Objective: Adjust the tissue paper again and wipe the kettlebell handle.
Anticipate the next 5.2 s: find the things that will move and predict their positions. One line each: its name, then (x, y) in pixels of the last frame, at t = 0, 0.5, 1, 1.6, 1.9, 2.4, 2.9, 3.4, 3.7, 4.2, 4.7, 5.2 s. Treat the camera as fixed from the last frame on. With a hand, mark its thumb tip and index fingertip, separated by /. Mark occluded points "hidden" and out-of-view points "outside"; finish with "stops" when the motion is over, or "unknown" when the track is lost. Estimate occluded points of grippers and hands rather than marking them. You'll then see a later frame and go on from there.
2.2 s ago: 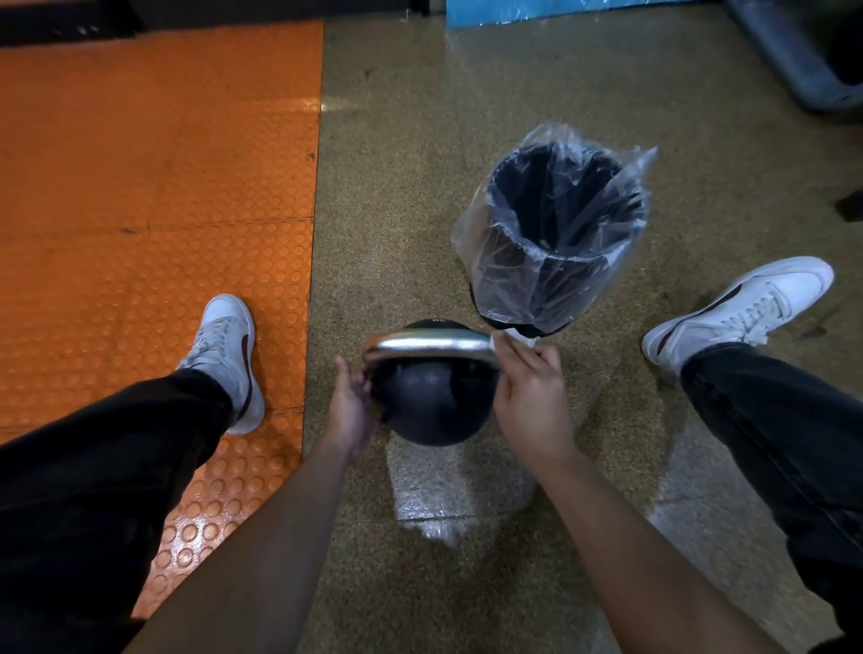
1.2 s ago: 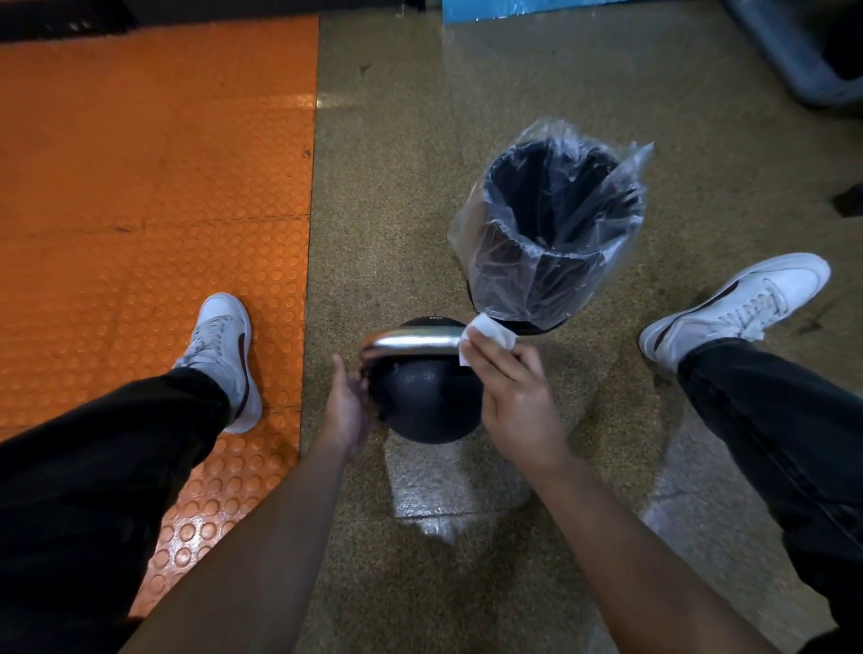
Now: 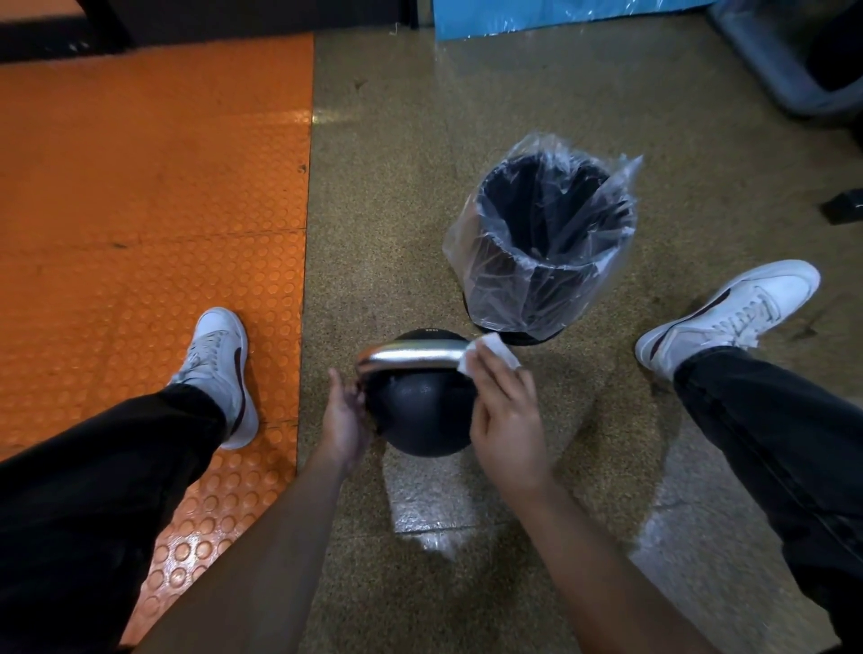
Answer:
white tissue paper: (491, 351) (499, 344) (481, 337) (485, 364) (483, 364) (461, 356) (491, 368) (467, 358) (469, 355) (484, 372) (489, 365) (480, 383)
right hand: (486, 391)/(475, 351) (489, 376)/(485, 342) (469, 374)/(461, 341) (477, 387)/(472, 374) (476, 388)/(469, 375) (457, 382)/(447, 374) (481, 391)/(472, 378) (462, 386)/(455, 376) (465, 381)/(457, 373) (480, 394)/(472, 383) (483, 389)/(473, 379) (478, 399)/(469, 386)

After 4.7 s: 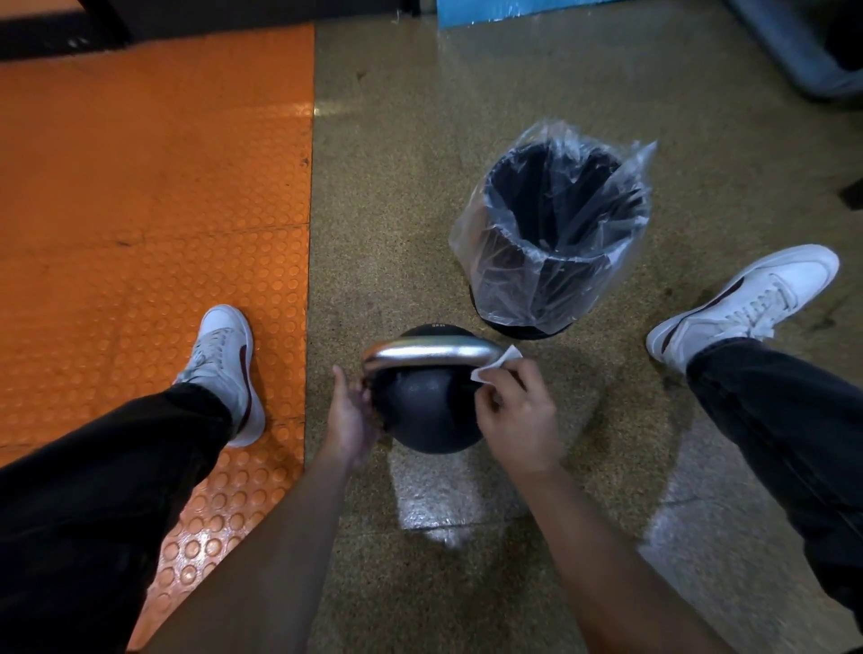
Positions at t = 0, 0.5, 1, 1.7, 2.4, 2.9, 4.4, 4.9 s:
white tissue paper: (498, 361) (489, 379) (492, 365) (492, 369) (496, 371) (501, 379) (492, 370) (489, 377)

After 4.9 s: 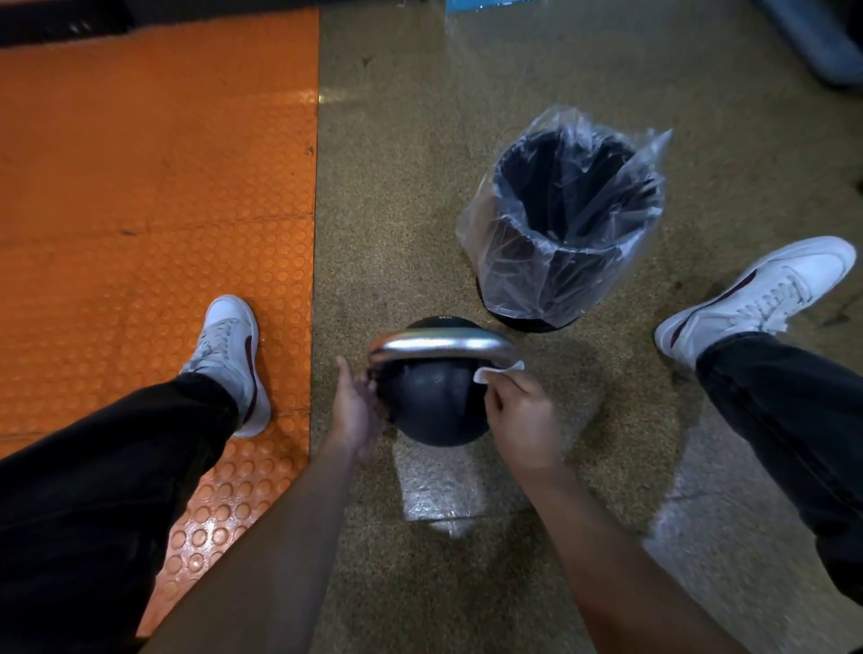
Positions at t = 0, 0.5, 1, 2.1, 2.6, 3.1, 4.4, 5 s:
white tissue paper: (496, 369) (487, 373) (483, 368) (463, 361) (467, 360) (481, 362) (467, 363) (461, 361)
right hand: (495, 386)/(485, 371) (492, 383)/(489, 372) (486, 368)/(479, 364) (465, 360)/(471, 347) (473, 360)/(479, 351) (479, 362)/(479, 352) (464, 364)/(473, 351) (461, 366)/(471, 351)

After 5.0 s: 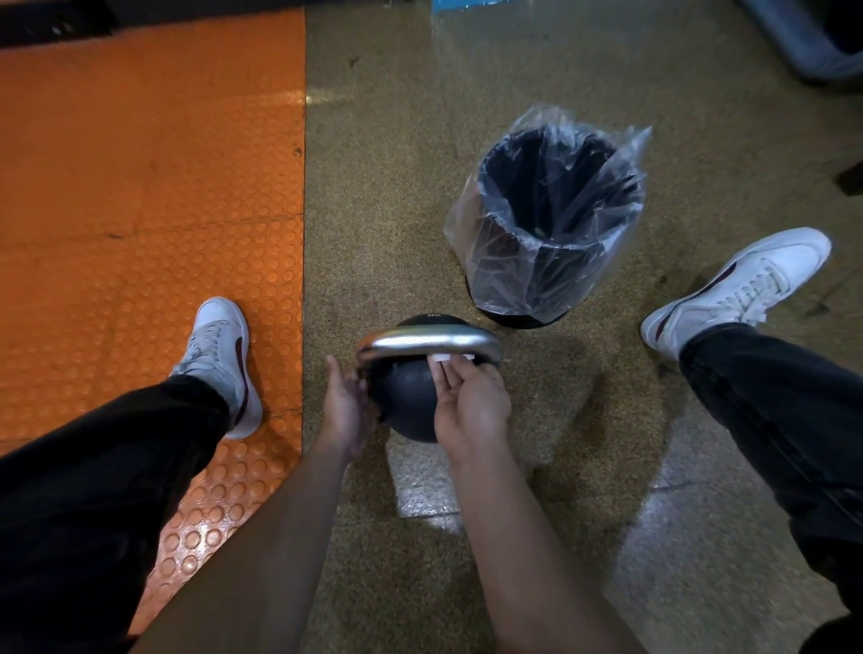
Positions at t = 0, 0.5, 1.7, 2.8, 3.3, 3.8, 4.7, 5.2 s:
white tissue paper: (449, 357) (474, 359) (476, 365) (476, 369) (467, 362) (442, 358) (471, 361) (474, 361)
right hand: (449, 362)/(458, 348) (469, 366)/(467, 354) (486, 359)/(479, 350) (508, 372)/(483, 387) (468, 363)/(468, 353) (450, 361)/(450, 347) (470, 367)/(469, 361) (482, 370)/(473, 366)

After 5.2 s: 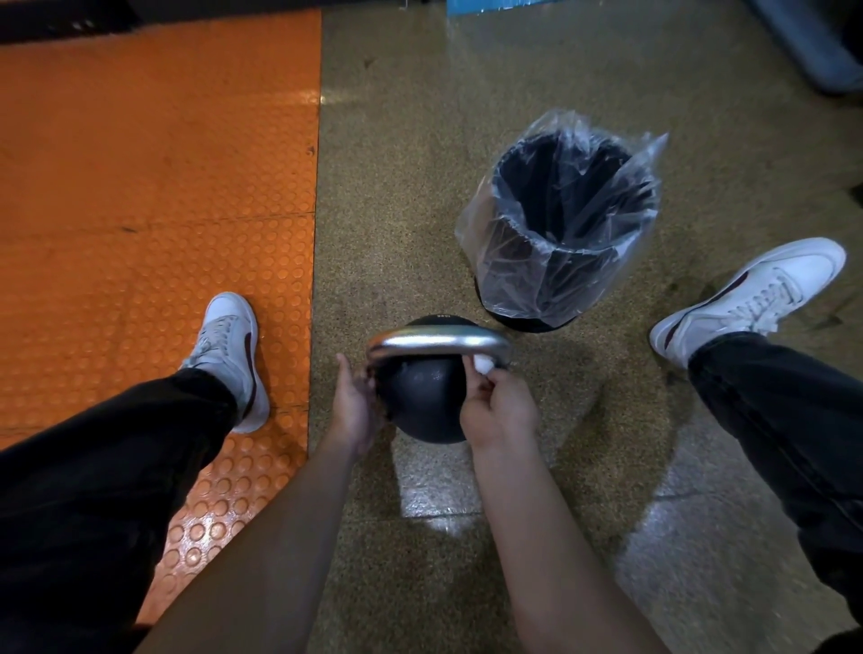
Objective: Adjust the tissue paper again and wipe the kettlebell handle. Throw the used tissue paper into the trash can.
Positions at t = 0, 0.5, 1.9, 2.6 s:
white tissue paper: (484, 363) (487, 370) (448, 183) (578, 108)
left hand: (343, 354)/(391, 352) (342, 355)/(386, 354) (421, 180)/(421, 171) (564, 110)/(549, 118)
right hand: (491, 371)/(482, 367) (497, 385)/(483, 393) (475, 181)/(469, 162) (603, 118)/(604, 92)

